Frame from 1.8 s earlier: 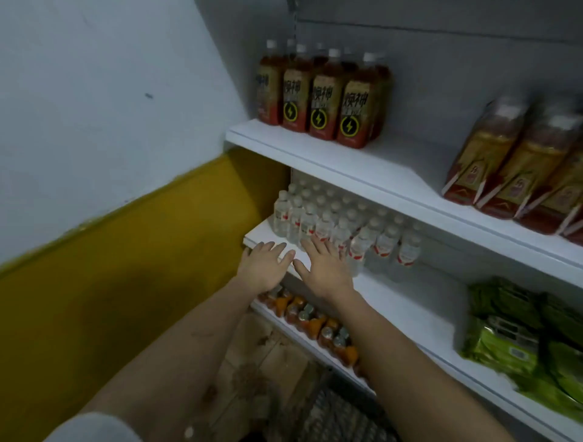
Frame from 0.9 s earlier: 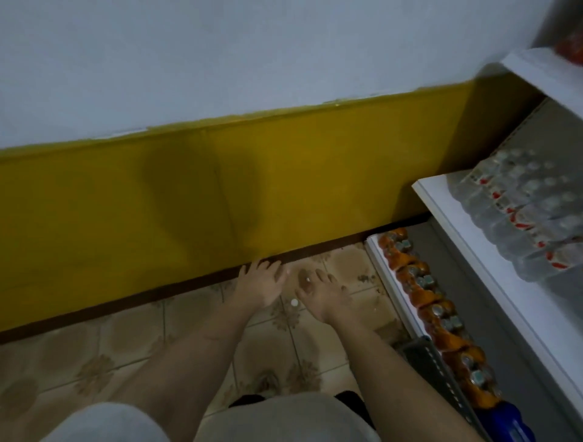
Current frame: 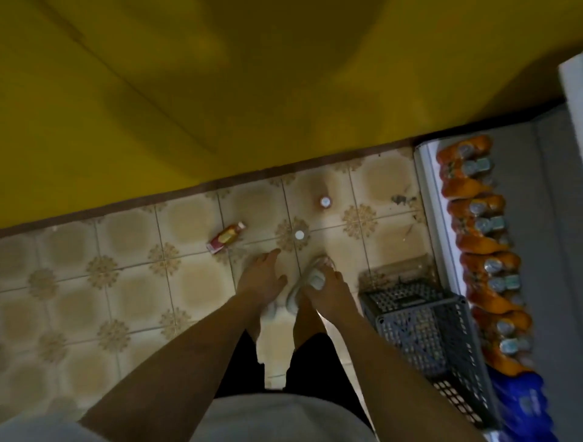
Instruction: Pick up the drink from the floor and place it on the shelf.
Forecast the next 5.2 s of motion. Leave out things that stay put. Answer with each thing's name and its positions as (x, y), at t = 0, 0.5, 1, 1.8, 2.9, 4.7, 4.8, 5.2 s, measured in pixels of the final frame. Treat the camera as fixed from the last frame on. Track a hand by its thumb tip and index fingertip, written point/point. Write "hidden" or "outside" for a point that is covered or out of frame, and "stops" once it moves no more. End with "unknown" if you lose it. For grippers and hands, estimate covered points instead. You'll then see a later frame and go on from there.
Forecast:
clear water bottle with red-white label: (300, 238) (302, 235) (300, 239) (318, 289) outside outside outside outside
left hand: (286, 276)/(277, 251) (307, 246)/(297, 223) (306, 231)/(302, 228) (375, 244)/(370, 250) unknown
right hand: (306, 286)/(324, 266) (301, 250)/(310, 229) (297, 254)/(306, 233) (278, 322)/(312, 284) outside outside outside outside

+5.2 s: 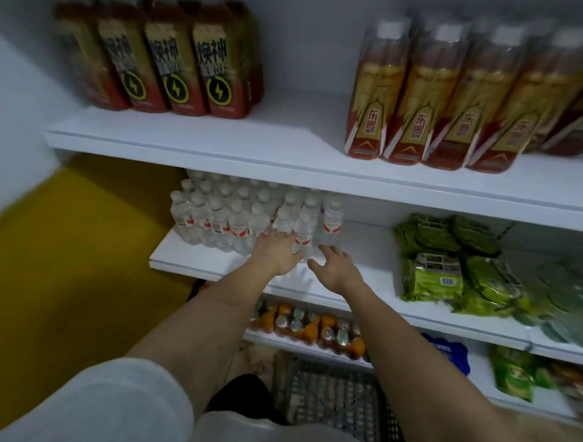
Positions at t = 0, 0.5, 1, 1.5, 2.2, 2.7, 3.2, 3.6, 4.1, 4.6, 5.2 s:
left hand: (303, 249)/(295, 234) (278, 371)/(258, 343) outside outside outside outside outside outside outside outside outside
right hand: (308, 258)/(321, 245) (282, 375)/(294, 338) outside outside outside outside outside outside/(166, 437) outside outside outside

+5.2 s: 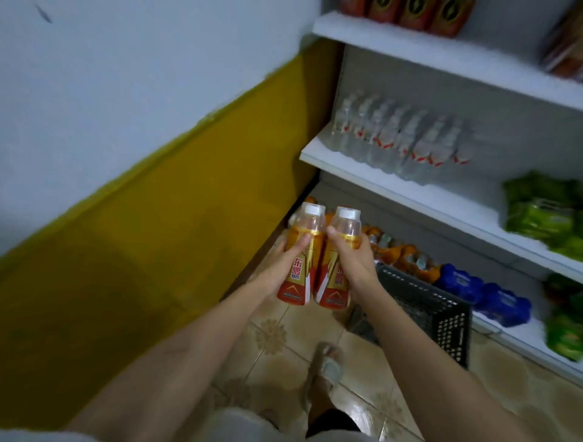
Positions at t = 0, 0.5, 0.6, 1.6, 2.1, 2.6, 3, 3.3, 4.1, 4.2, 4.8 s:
gold and red energy drink bottle: (302, 255) (444, 214) (494, 201) outside outside outside outside outside outside outside outside
gold and red energy drink bottle: (339, 259) (498, 235) (553, 226) outside outside outside outside outside outside stops
left hand: (315, 237)/(308, 239) (494, 185)/(450, 181) (569, 171)/(496, 165) outside outside outside outside outside outside outside outside
right hand: (330, 227)/(348, 229) (512, 184)/(527, 194) outside outside outside outside outside outside outside outside outside

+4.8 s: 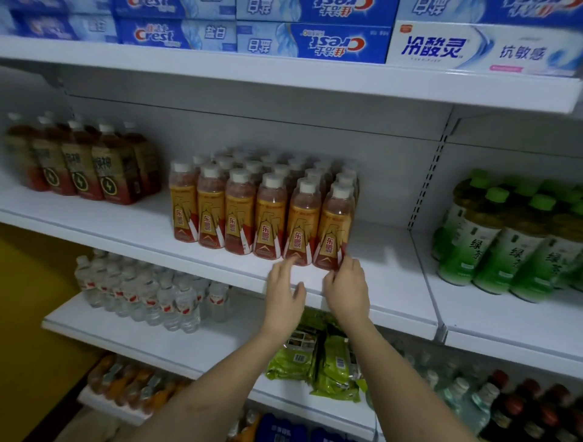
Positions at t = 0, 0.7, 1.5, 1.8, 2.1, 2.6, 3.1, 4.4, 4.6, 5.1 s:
left hand: (300, 282)/(298, 257) outside unknown
right hand: (334, 270)/(338, 260) outside unknown

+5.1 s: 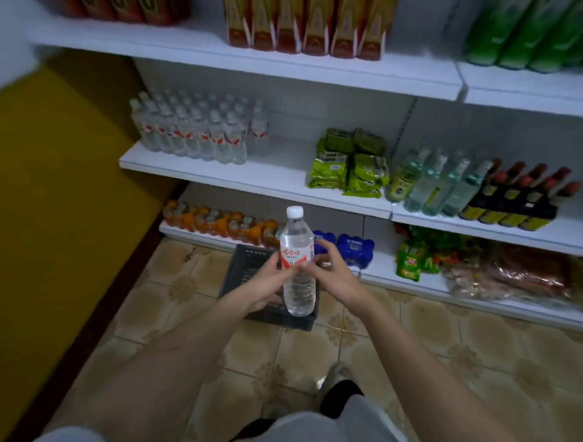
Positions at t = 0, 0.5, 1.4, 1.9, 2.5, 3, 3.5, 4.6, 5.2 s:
clear water bottle with red-white label: (297, 262) (287, 190) (245, 135) (247, 135) (249, 139) (249, 139) (249, 139) hidden hidden
left hand: (311, 264)/(297, 250) (284, 188)/(275, 159) (231, 114)/(236, 103) (211, 121)/(217, 116) (258, 142)/(250, 140) (300, 193)/(291, 187) (354, 310)/(351, 297) (530, 412)/(511, 391) (498, 399)/(482, 389)
right hand: (297, 261)/(312, 239) (277, 187)/(287, 171) (238, 134)/(251, 132) (237, 131)/(244, 132) (268, 151)/(280, 145) (301, 198)/(314, 200) (355, 322)/(368, 324) (543, 432)/(543, 440) (531, 410)/(523, 433)

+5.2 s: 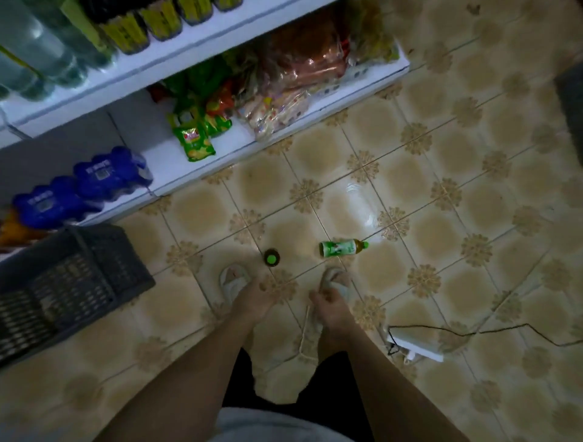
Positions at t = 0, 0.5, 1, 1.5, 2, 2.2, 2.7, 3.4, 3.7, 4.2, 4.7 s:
green tea bottle: (271, 258) (270, 258) (268, 255) (274, 241) (257, 187) (197, 119) hidden hidden hidden hidden hidden
green tea bottle: (343, 248) (344, 246) (337, 242) (322, 232) (342, 166) (314, 69) hidden hidden hidden hidden hidden
left hand: (278, 294)/(268, 287) (283, 263)/(263, 258) (281, 253)/(264, 254) (298, 252)/(276, 234) (284, 160)/(276, 151) outside/(240, 56) unknown
right hand: (304, 288)/(317, 295) (330, 236)/(332, 248) (322, 242)/(331, 245) (312, 254)/(317, 235) (359, 128)/(305, 145) outside/(298, 60) unknown

